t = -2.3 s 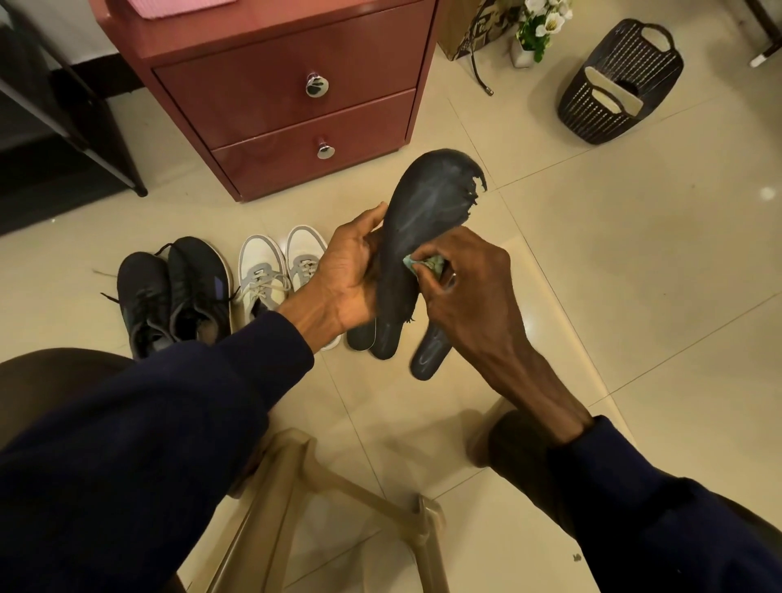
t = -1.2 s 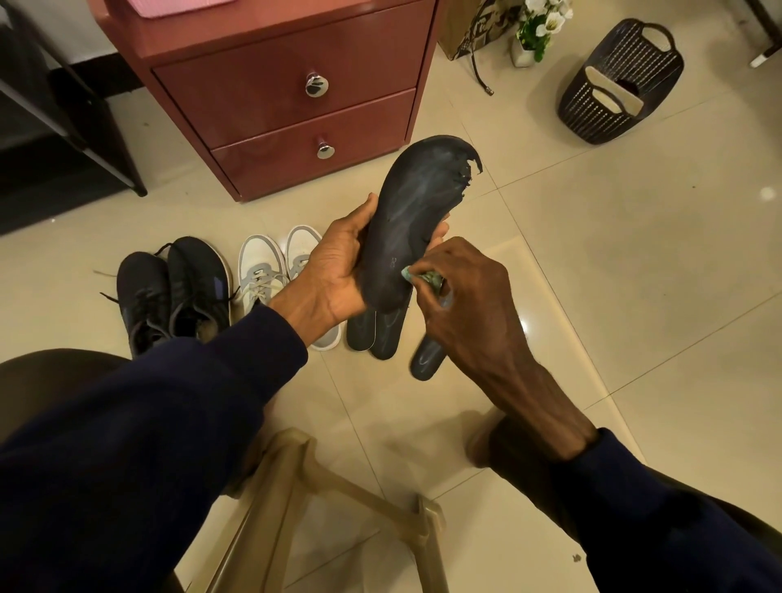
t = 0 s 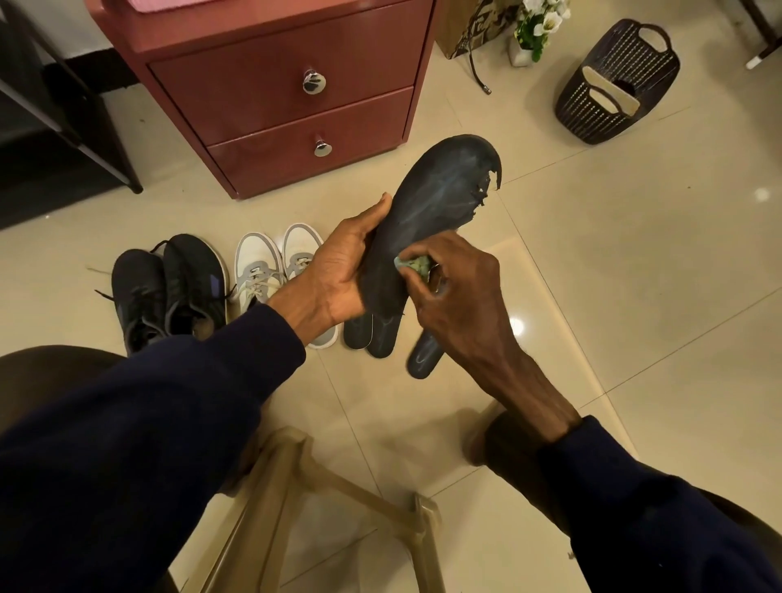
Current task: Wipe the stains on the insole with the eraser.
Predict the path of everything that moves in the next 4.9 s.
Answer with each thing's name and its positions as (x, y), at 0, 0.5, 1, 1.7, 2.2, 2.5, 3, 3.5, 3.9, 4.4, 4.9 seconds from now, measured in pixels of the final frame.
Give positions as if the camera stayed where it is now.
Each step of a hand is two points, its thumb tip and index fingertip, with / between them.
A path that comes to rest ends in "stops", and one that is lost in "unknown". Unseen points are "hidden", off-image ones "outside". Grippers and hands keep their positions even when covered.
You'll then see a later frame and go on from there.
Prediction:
black insole with torn toe: (420, 216) (421, 255) (418, 255) (421, 222) (409, 210) (428, 225) (429, 256) (420, 272) (420, 277) (412, 266) (413, 260)
small blue-green eraser: (413, 264) (439, 246) (433, 249) (423, 271) (404, 288) (444, 249) (475, 235) (447, 247) (491, 225) (461, 231) (456, 241)
left hand: (398, 207)/(431, 227) (417, 225)/(442, 246) (414, 224)/(437, 251) (390, 204)/(426, 231) (372, 194)/(422, 218) (396, 208)/(433, 233) (418, 232)/(440, 250) (420, 237)/(444, 253) (422, 242)/(453, 261) (415, 229)/(444, 247) (415, 235)/(422, 239)
right hand: (404, 271)/(408, 259) (430, 251)/(432, 240) (421, 259)/(422, 249) (412, 280)/(419, 262) (388, 301)/(398, 282) (435, 255)/(440, 241) (455, 242)/(456, 230) (440, 250)/(439, 241) (485, 225)/(481, 220) (448, 234)/(450, 224) (447, 240)/(449, 230)

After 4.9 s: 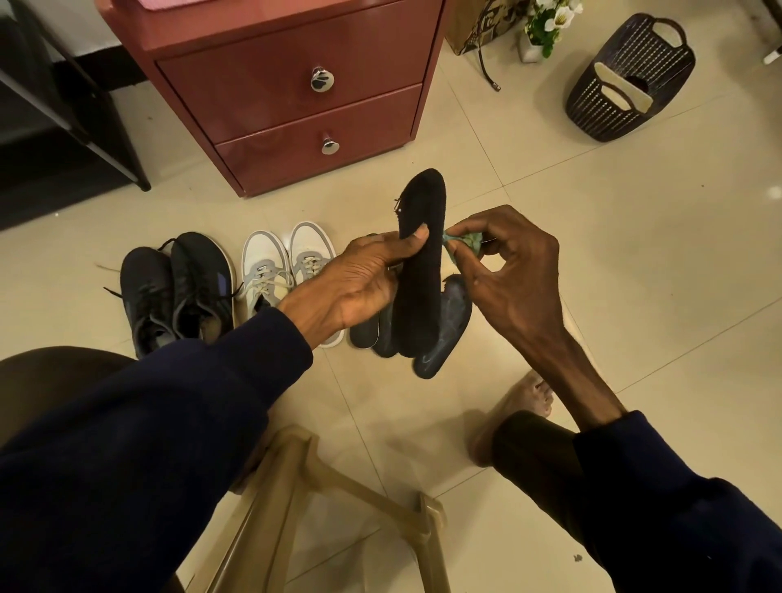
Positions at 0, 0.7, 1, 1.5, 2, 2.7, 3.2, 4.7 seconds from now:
black insole with torn toe: (420, 262) (425, 228) (430, 224) (431, 224) (420, 222) (413, 215) (433, 234) (444, 256)
small blue-green eraser: (464, 242) (450, 246) (408, 270) (425, 252) (414, 266) (414, 269) (469, 236) (472, 247)
left hand: (423, 236)/(429, 240) (409, 214)/(443, 238) (412, 219)/(441, 239) (419, 233)/(439, 252) (400, 210)/(431, 230) (398, 209)/(432, 220) (420, 233)/(447, 245) (441, 299)/(442, 242)
right hand: (455, 242)/(457, 231) (434, 259)/(446, 236) (403, 277)/(403, 256) (412, 257)/(416, 240) (403, 275)/(413, 252) (416, 273)/(417, 251) (460, 241)/(461, 226) (454, 256)/(456, 243)

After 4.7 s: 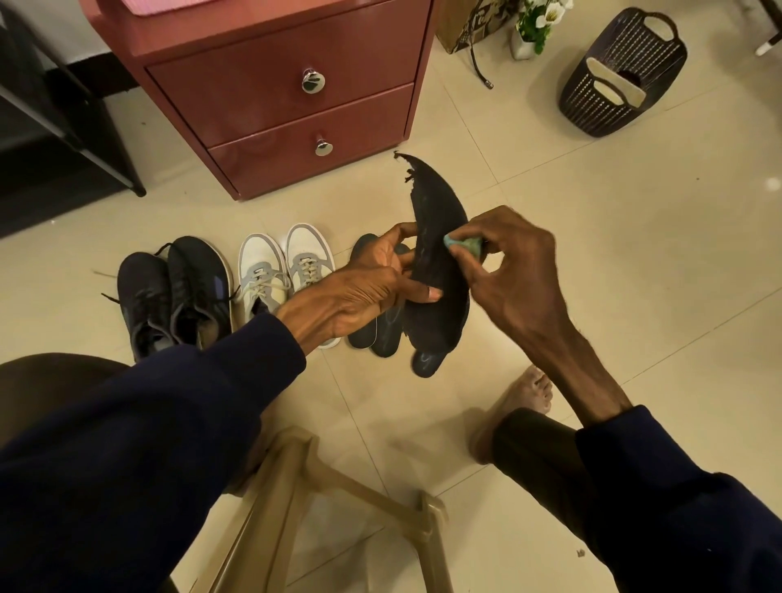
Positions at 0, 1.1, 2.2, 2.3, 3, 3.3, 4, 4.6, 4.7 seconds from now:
black insole with torn toe: (437, 254) (435, 282) (425, 255) (427, 271) (418, 256) (410, 277) (414, 300) stops
small blue-green eraser: (464, 245) (454, 251) (432, 280) (455, 257) (435, 269) (435, 271) (433, 257) (457, 247) (439, 256)
left hand: (434, 297)/(435, 241) (432, 323)/(446, 264) (435, 304)/(429, 245) (435, 303)/(429, 243) (428, 305)/(425, 246) (431, 301)/(425, 258) (430, 324)/(435, 281) stops
right hand: (447, 254)/(449, 241) (449, 256)/(445, 245) (429, 280)/(428, 266) (447, 261)/(446, 250) (434, 270)/(434, 255) (432, 279)/(431, 262) (422, 269)/(422, 256) (445, 254)/(447, 242) (431, 264)/(432, 250)

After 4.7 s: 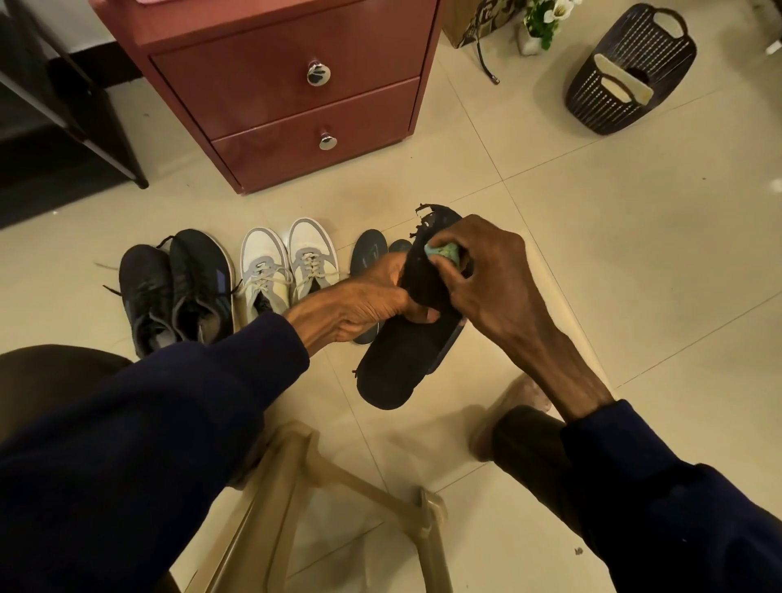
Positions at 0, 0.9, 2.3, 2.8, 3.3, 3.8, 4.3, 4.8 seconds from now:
black insole with torn toe: (418, 301) (415, 298) (406, 324) (407, 325) (405, 334) (403, 332) (401, 321) (407, 310)
small blue-green eraser: (444, 252) (434, 279) (423, 269) (462, 247) (448, 251) (464, 237) (476, 236) (478, 241)
left hand: (433, 322)/(441, 282) (432, 305)/(438, 262) (431, 322)/(443, 276) (437, 314)/(443, 270) (432, 322)/(445, 274) (431, 314)/(446, 269) (422, 306)/(440, 263) (419, 272)/(435, 264)
right hand: (436, 260)/(437, 246) (434, 279)/(437, 263) (422, 272)/(422, 259) (451, 250)/(452, 240) (436, 257)/(435, 248) (457, 239)/(450, 235) (472, 238)/(463, 233) (470, 242)/(469, 235)

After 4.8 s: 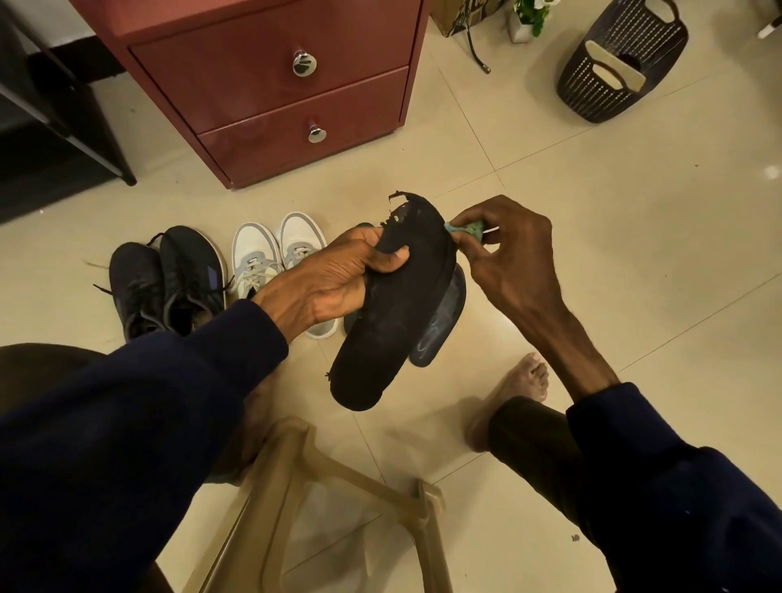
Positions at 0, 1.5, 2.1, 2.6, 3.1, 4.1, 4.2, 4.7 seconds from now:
black insole with torn toe: (397, 301) (399, 299) (393, 267) (388, 264) (391, 252) (405, 272) (414, 268) (410, 268)
small blue-green eraser: (467, 230) (442, 251) (426, 269) (402, 302) (447, 269) (421, 261) (465, 229) (457, 233)
left hand: (408, 262)/(424, 254) (412, 237)/(437, 240) (384, 219)/(413, 226) (379, 221)/(395, 220) (387, 238)/(386, 214) (408, 227)/(431, 254) (410, 231)/(439, 256) (407, 239)/(431, 250)
right hand: (459, 231)/(458, 224) (436, 255)/(433, 245) (412, 291)/(409, 272) (394, 313)/(390, 296) (434, 275)/(439, 260) (424, 256)/(418, 246) (461, 230)/(457, 221) (439, 242)/(436, 232)

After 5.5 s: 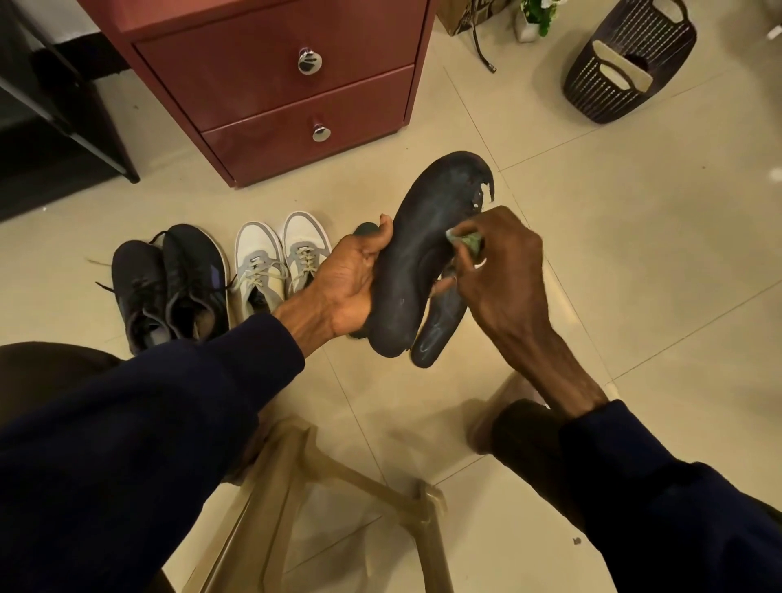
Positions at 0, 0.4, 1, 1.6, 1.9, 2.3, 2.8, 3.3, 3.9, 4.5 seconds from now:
black insole with torn toe: (419, 248) (423, 251) (404, 271) (393, 290) (372, 316) (385, 303) (389, 316) (390, 327) (403, 303) (414, 293)
small blue-green eraser: (466, 240) (463, 231) (412, 261) (415, 257) (392, 274) (402, 268) (392, 266) (412, 244) (446, 251) (451, 256)
left hand: (395, 224)/(431, 239) (401, 234)/(434, 242) (389, 215)/(427, 232) (381, 209)/(425, 240) (366, 190)/(435, 244) (384, 204)/(425, 237) (384, 221)/(414, 244) (399, 235)/(425, 254) (407, 228)/(438, 257) (421, 249)/(441, 266)
right hand: (449, 256)/(448, 240) (443, 246)/(448, 230) (405, 275)/(402, 260) (415, 257)/(416, 242) (390, 290)/(387, 264) (397, 273)/(397, 259) (390, 271)/(390, 260) (404, 248)/(402, 239) (444, 259)/(439, 247) (446, 263)/(443, 250)

